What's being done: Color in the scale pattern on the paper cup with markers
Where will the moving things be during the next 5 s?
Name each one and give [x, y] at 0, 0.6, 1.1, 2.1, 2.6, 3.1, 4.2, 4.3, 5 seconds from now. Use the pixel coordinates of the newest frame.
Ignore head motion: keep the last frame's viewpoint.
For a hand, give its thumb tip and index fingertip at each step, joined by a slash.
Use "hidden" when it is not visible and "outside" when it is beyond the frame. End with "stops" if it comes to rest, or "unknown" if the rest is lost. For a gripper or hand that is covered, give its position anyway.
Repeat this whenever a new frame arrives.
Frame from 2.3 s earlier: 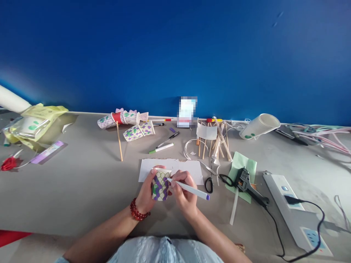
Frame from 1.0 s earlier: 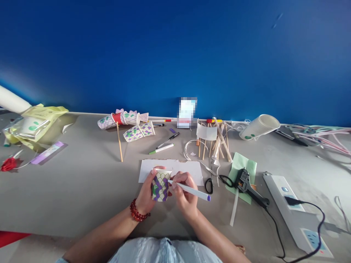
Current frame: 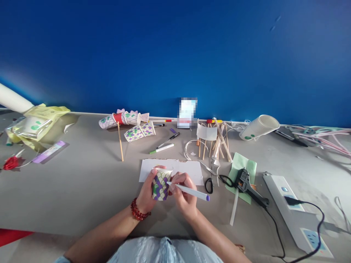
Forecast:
white marker with purple end: [189, 191] [187, 190] [189, 191] [190, 190] [196, 184] [194, 191] [195, 189] [195, 188] [188, 195]
right hand: [174, 183]/[174, 189] [173, 182]/[173, 187] [174, 183]/[174, 189] [175, 183]/[176, 189] [183, 176]/[182, 179] [179, 185]/[179, 187] [181, 180]/[180, 185] [181, 180]/[181, 184] [172, 186]/[172, 190]

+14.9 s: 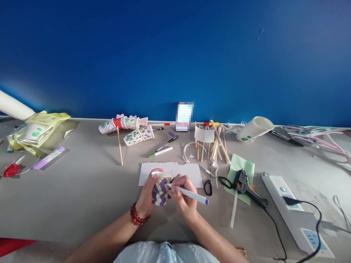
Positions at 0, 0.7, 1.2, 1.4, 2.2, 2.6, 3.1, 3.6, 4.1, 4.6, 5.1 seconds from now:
white marker with purple end: [188, 193] [189, 192] [187, 193] [193, 191] [193, 187] [193, 188] [189, 199] [187, 199] [187, 198] [187, 197] [189, 195]
right hand: [175, 185]/[174, 191] [177, 185]/[175, 188] [174, 185]/[173, 188] [180, 182]/[179, 187] [180, 180]/[180, 184] [179, 181]/[180, 184] [173, 191]/[174, 194] [172, 190]/[172, 193] [172, 188]/[172, 192] [172, 188]/[172, 192] [174, 185]/[173, 189]

